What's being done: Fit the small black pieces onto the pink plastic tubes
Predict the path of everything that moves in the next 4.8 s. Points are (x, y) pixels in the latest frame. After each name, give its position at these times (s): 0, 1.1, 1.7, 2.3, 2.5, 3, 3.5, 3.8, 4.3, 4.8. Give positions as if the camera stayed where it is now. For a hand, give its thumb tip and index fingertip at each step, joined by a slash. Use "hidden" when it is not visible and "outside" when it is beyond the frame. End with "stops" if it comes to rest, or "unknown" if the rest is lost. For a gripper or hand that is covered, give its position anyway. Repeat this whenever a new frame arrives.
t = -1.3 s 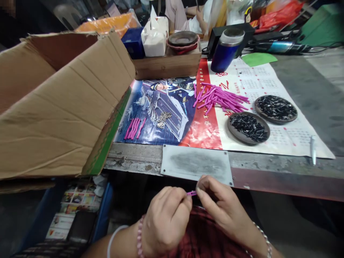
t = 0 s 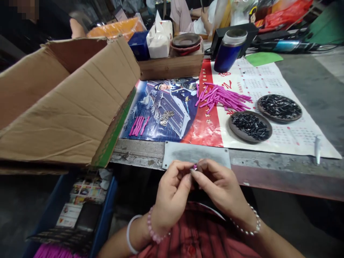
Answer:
pink plastic tube: (195, 167) hidden hidden hidden hidden (191, 174) (188, 177) (187, 172) (189, 177) (189, 183)
left hand: (191, 174)/(195, 169) (191, 186)/(194, 176) (192, 186)/(196, 179) (193, 186)/(198, 178) (192, 185)/(197, 177) (187, 182)/(191, 176) (187, 182)/(191, 177) (183, 182)/(187, 175) (186, 182)/(191, 176) (188, 189)/(194, 180)
right hand: (193, 170)/(198, 180) (194, 174)/(197, 184) (196, 177)/(198, 177) (197, 178)/(201, 180) (197, 176)/(199, 185) (189, 176)/(192, 171) (195, 166)/(190, 168) (189, 175)/(186, 173) (190, 172)/(190, 181) (205, 167)/(197, 178)

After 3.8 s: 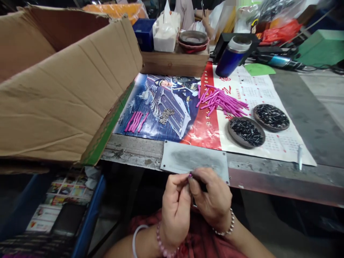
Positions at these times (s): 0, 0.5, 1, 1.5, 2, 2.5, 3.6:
pink plastic tube: (190, 175) (192, 179) (192, 186) (192, 189) (189, 184) (135, 116) hidden
left hand: (185, 185)/(190, 177) (188, 185)/(193, 178) (190, 192)/(197, 183) (185, 195)/(192, 189) (180, 189)/(188, 184) (134, 121)/(139, 118) (171, 148)/(174, 149)
right hand: (192, 178)/(190, 176) (193, 175)/(193, 184) (211, 171)/(201, 182) (196, 181)/(199, 193) (196, 178)/(197, 188) (204, 175)/(203, 184) (133, 246)/(137, 254)

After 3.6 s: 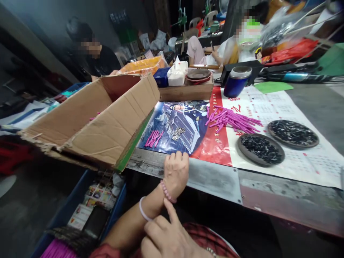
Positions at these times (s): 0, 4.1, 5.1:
right hand: (146, 236)/(149, 247) (265, 161)/(262, 157) (244, 180)/(246, 185)

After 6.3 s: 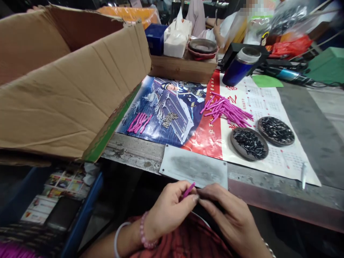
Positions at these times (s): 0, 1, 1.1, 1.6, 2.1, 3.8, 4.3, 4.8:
pink plastic tube: (188, 191) (196, 200) (196, 200) (196, 199) (196, 200) hidden hidden hidden
left hand: (199, 195)/(195, 202) (194, 200)/(195, 202) (194, 200)/(195, 201) (191, 199)/(193, 197) (191, 198)/(193, 196) unknown
right hand: (203, 200)/(196, 196) (203, 198)/(203, 203) (201, 200)/(200, 205) (203, 205)/(200, 205) (200, 195)/(207, 210) (173, 118)/(176, 117) (188, 165)/(183, 162) (206, 188)/(200, 187)

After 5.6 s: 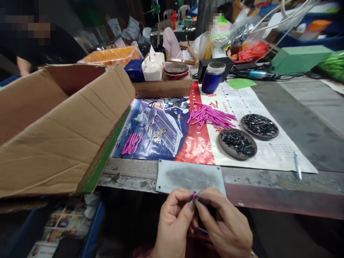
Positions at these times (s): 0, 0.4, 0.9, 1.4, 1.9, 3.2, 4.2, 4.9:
pink plastic tube: (194, 196) (194, 195) (198, 199) (196, 200) (205, 216) hidden (191, 193) hidden
left hand: (195, 201)/(193, 200) (194, 202)/(193, 203) (195, 206)/(196, 207) (192, 209)/(195, 210) (200, 222)/(205, 227) (175, 182)/(183, 185) (192, 195)/(189, 195) (195, 203)/(199, 199)
right hand: (199, 198)/(197, 201) (199, 199)/(198, 198) (203, 205)/(198, 203) (199, 203)/(197, 205) (206, 215)/(204, 220) (225, 189)/(224, 185) (198, 203)/(195, 204) (198, 192)/(199, 209)

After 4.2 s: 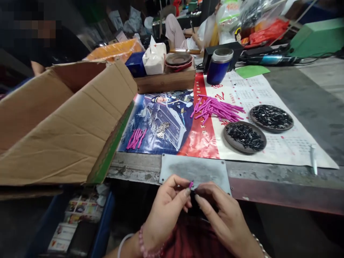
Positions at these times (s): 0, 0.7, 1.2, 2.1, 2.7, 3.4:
pink plastic tube: (191, 185) hidden hidden hidden (195, 202) (195, 205)
left hand: (192, 187)/(189, 187) (195, 195)/(200, 191) (193, 198)/(199, 195) (191, 200)/(197, 198) (192, 208)/(198, 204) (190, 210)/(196, 211)
right hand: (199, 195)/(196, 196) (199, 185)/(200, 200) (198, 191)/(198, 195) (196, 193)/(198, 196) (207, 189)/(201, 197) (198, 195)/(204, 210)

